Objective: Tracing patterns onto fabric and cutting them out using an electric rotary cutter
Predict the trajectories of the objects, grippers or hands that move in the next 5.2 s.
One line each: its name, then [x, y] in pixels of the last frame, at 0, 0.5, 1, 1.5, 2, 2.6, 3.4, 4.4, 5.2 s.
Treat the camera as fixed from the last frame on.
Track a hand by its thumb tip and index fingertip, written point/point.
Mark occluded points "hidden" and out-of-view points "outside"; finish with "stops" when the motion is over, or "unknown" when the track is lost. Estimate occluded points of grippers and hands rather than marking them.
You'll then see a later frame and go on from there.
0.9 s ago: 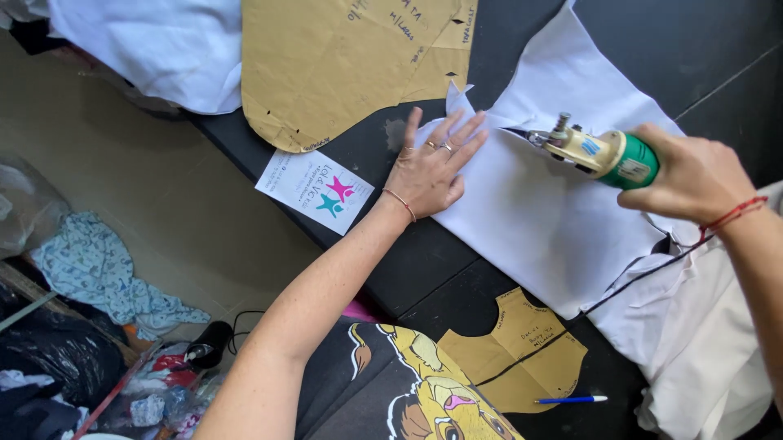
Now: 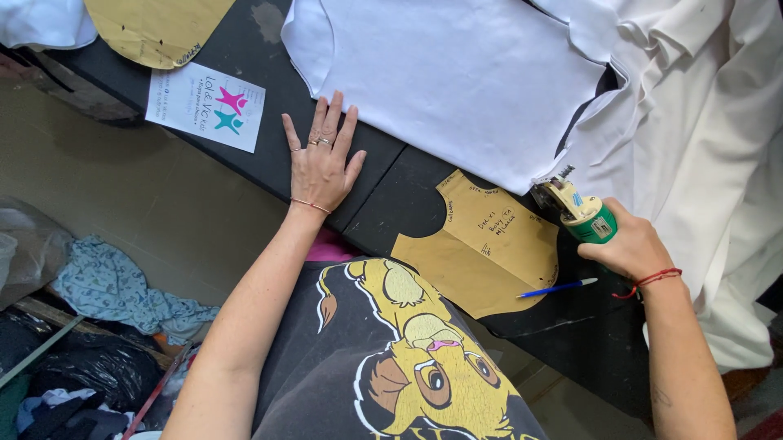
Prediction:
green electric rotary cutter: [584, 214] [579, 203] [565, 190] [554, 184] [536, 186] [537, 203] [496, 177] [451, 198] [429, 149]
left hand: [366, 151]/[358, 108] [362, 152]/[356, 112] [362, 153]/[356, 112] [361, 154]/[354, 112] [359, 154]/[352, 112] [359, 151]/[340, 108] [356, 153]/[340, 112] [354, 157]/[366, 124] [351, 154]/[364, 121]
right hand: [585, 251]/[591, 217] [582, 238]/[585, 199] [575, 227]/[576, 188] [571, 218]/[569, 181] [561, 215]/[553, 181] [544, 236]/[553, 205] [503, 211]/[516, 180] [431, 223]/[462, 193] [406, 177]/[440, 144]

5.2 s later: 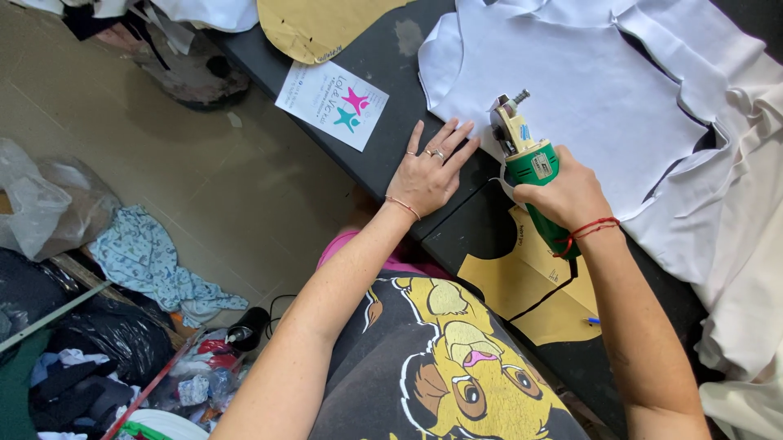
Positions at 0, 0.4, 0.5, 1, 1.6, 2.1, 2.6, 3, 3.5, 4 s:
green electric rotary cutter: [533, 171] [513, 129] [505, 122] [478, 88] [473, 23] outside [498, 87] [620, 344] [661, 395] [692, 417]
white fabric bodysuit piece: [581, 110] [581, 110] [581, 110] [581, 110] [581, 110] [581, 110] [581, 110] [581, 110] [572, 112] [612, 123]
left hand: [457, 164]/[482, 136] [443, 117]/[461, 101] [435, 80]/[447, 72] [441, 62]/outside [435, 61]/outside [431, 61]/outside [434, 66]/outside [488, 84]/[522, 72] [602, 194]/[631, 185] [646, 180]/[679, 172]
right hand: [509, 194]/[542, 169] [486, 163]/[522, 147] [477, 156]/[517, 143] [446, 115]/[484, 124] [447, 22]/[474, 75] outside/[483, 60] [469, 94]/[499, 124] [590, 324]/[617, 361] [620, 373]/[654, 413] [653, 315]/[692, 316]

